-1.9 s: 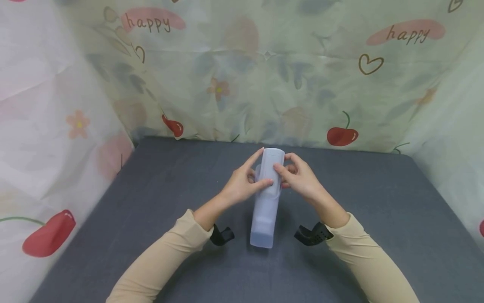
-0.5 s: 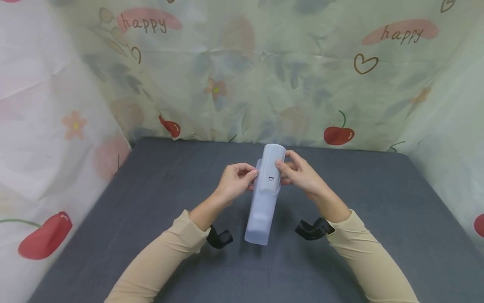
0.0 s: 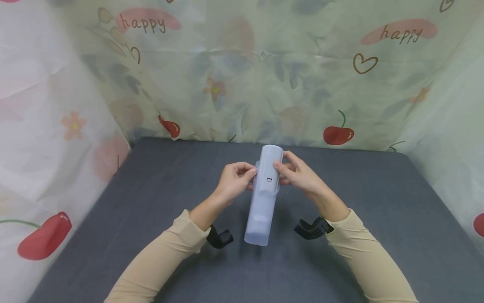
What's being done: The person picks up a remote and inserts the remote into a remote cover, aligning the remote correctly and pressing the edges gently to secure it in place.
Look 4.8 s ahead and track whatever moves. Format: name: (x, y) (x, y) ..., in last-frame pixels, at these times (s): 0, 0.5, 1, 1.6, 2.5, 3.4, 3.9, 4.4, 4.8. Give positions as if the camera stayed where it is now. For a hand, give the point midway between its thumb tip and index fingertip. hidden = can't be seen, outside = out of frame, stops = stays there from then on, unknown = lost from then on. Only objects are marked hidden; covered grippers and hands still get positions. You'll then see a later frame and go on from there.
white remote control: (265, 189) (264, 191) (268, 179) (257, 181) (263, 191) stops
translucent silicone remote cover: (262, 205) (261, 207) (264, 190) (254, 171) (263, 184) stops
right hand: (273, 161) (272, 163) (279, 161) (269, 200) (272, 174) (271, 174) (270, 179) (269, 176) (268, 172)

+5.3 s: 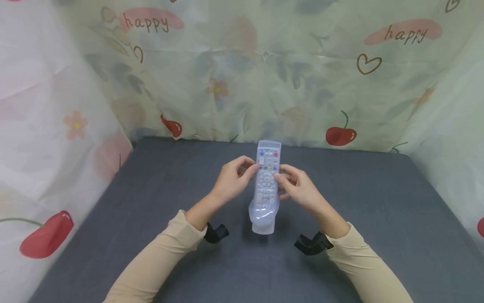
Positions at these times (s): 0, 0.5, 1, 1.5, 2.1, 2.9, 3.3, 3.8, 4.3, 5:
left hand: (257, 166) (255, 172) (252, 176) (254, 175) (254, 177) (262, 179) (260, 177) (264, 174) stops
right hand: (271, 171) (271, 174) (271, 176) (273, 174) (273, 175) (273, 174) (271, 175) (279, 172) (281, 173) (283, 175)

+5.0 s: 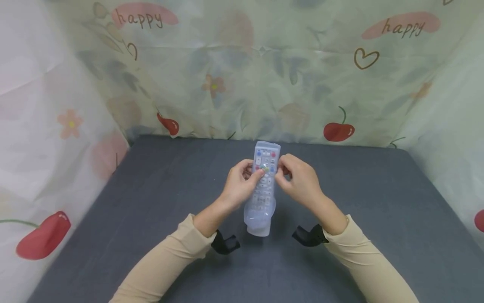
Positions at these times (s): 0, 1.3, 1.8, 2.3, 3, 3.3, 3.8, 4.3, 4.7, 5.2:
left hand: (262, 168) (260, 164) (262, 165) (254, 165) (252, 172) (252, 173) (251, 172) (252, 174) (251, 177) (255, 170)
right hand: (281, 172) (265, 174) (269, 174) (269, 177) (270, 180) (270, 181) (270, 180) (271, 178) (271, 177) (273, 173)

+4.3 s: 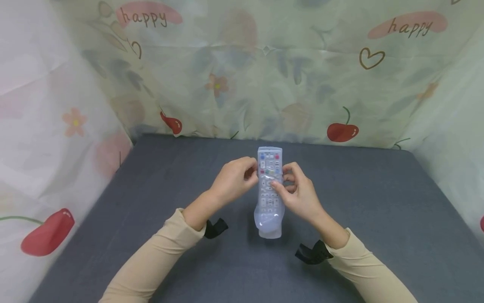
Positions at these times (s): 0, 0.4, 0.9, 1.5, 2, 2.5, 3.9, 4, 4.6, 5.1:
white remote control: (270, 193) (270, 194) (270, 188) (266, 191) (261, 188) (257, 190) (274, 183) stops
translucent silicone remote cover: (270, 189) (270, 190) (270, 185) (265, 189) (261, 186) (257, 187) (274, 181) stops
left hand: (255, 174) (254, 177) (258, 170) (262, 162) (258, 160) (256, 158) (262, 182) (262, 185) stops
right hand: (275, 178) (274, 177) (276, 173) (271, 178) (272, 187) (269, 192) (280, 169) stops

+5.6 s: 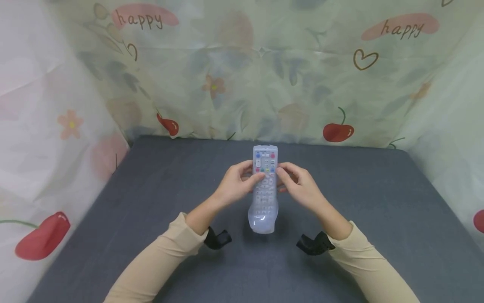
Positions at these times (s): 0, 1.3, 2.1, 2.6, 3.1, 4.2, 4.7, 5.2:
left hand: (263, 168) (260, 169) (261, 166) (253, 166) (250, 172) (254, 173) (257, 168) (256, 158)

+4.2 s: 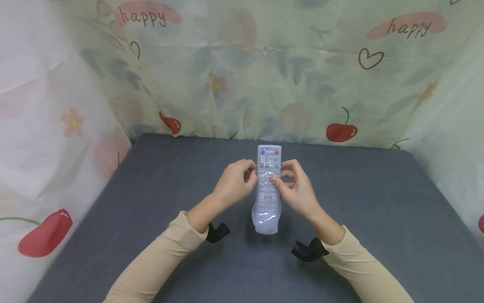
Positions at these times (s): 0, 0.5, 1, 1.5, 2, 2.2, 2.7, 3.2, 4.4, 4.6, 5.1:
left hand: (256, 173) (260, 168) (259, 157) (256, 155) (255, 155) (257, 155) (261, 173) (262, 174) (258, 169) (258, 170) (262, 170)
right hand: (275, 172) (272, 175) (271, 176) (267, 185) (265, 189) (266, 189) (270, 184) (269, 183) (275, 175) stops

